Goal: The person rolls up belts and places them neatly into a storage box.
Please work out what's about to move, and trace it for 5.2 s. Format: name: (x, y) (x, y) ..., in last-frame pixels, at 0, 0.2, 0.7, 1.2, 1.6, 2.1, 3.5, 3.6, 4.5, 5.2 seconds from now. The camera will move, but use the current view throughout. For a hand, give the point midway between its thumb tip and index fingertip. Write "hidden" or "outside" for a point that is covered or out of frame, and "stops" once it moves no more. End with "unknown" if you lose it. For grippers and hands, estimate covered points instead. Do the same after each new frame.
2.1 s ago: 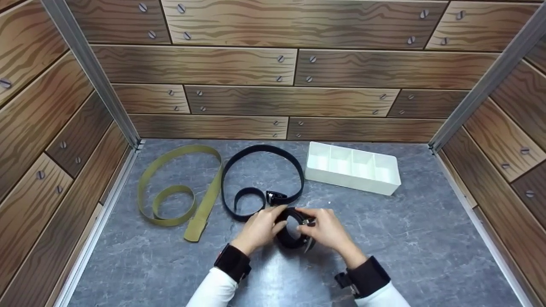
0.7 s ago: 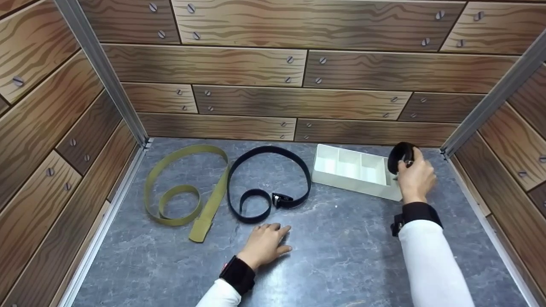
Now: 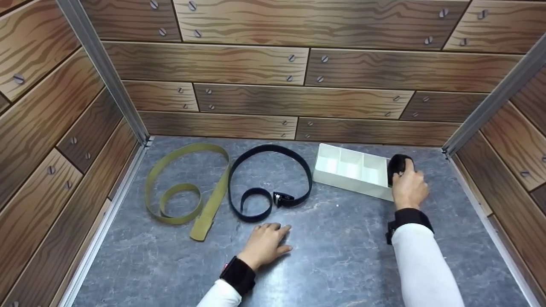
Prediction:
black belt with dark buckle: (269, 182) (269, 182) (269, 182) (269, 182) (269, 182) (273, 197) (300, 209) (302, 211) (303, 215) (305, 218)
left hand: (298, 237) (298, 238) (298, 238) (288, 227) (274, 220) (268, 239) (264, 219) (265, 221) (262, 230) (261, 231)
right hand: (405, 170) (404, 174) (402, 175) (369, 180) (312, 207) (320, 230) (329, 242) (319, 247) (364, 216) (369, 214)

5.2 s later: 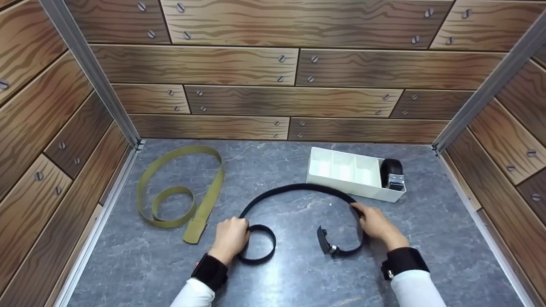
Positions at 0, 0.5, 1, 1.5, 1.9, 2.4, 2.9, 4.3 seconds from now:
black belt with dark buckle: (299, 217) (313, 219) (325, 220) (321, 216) (315, 213) stops
right hand: (362, 211) (386, 216) (404, 219) (394, 221) (358, 211) (278, 231) (274, 230) (266, 238)

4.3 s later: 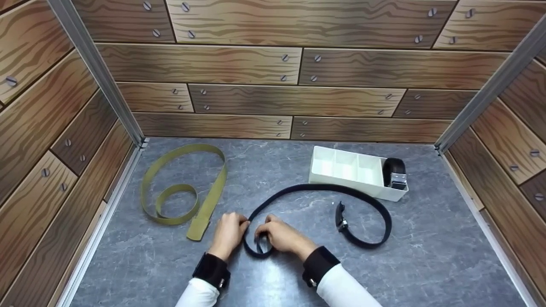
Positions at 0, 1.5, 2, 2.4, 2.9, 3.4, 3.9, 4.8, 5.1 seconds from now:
left hand: (258, 224) (266, 234) (265, 231) (266, 231) (266, 229) stops
right hand: (269, 236) (279, 230) (279, 230) (280, 231) (282, 231) (282, 227) (282, 226) (281, 227) (283, 233)

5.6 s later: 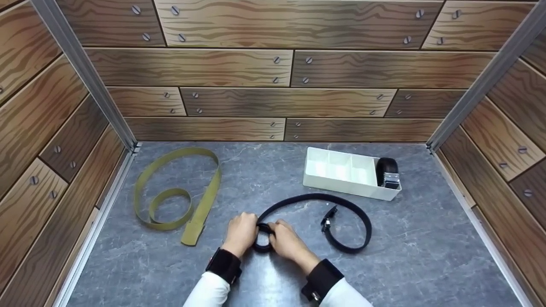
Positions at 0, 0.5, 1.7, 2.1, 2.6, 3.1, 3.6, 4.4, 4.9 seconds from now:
left hand: (265, 228) (261, 227) (244, 228) (247, 228) (252, 228) (257, 231) (261, 231) (264, 231) (267, 231)
right hand: (277, 231) (302, 220) (392, 234) (349, 225) (269, 230) (273, 230) (274, 229) (279, 231) (279, 231)

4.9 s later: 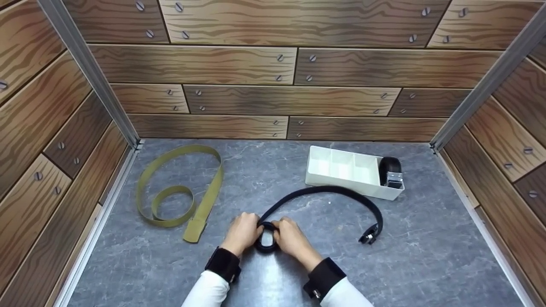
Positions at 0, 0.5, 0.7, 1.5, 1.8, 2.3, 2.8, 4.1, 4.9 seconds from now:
black belt with dark buckle: (318, 207) (319, 208) (318, 209) (318, 209) (317, 210) (317, 212) (318, 212) (313, 214) (311, 216)

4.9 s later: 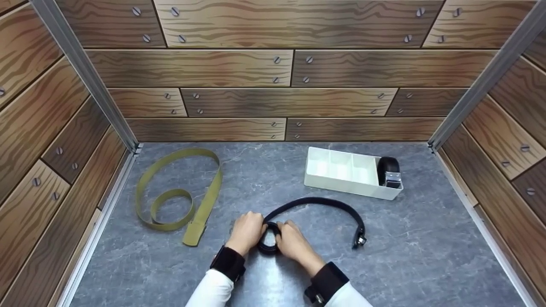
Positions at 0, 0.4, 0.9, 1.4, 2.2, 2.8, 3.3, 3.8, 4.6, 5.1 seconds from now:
black belt with dark buckle: (311, 217) (310, 217) (306, 220) (307, 220) (304, 222) (302, 224) (300, 224) stops

